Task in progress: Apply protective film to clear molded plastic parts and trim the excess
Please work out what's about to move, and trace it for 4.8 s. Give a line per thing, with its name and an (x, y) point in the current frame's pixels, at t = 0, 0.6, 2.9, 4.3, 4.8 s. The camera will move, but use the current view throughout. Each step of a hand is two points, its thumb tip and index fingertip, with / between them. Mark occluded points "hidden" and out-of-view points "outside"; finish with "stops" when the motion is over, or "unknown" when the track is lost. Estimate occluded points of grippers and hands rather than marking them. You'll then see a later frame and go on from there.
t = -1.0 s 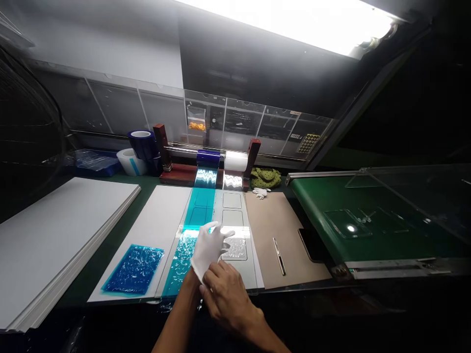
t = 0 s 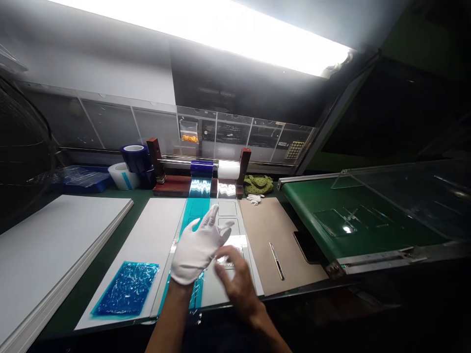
clear molded plastic part with sprue: (350, 221) (350, 221) (350, 221) (333, 130) (337, 66)
left hand: (226, 223)/(227, 218) (247, 256)/(259, 231) unknown
right hand: (218, 263)/(218, 260) (262, 227)/(268, 219) unknown

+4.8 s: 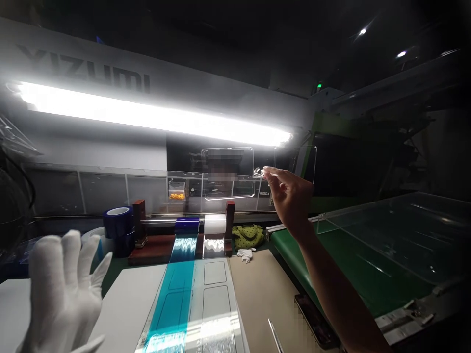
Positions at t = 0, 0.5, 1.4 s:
clear molded plastic part with sprue: (258, 173) (267, 173) (194, 195)
right hand: (267, 174)/(262, 171) (280, 178)/(274, 171) (252, 240)/(256, 228)

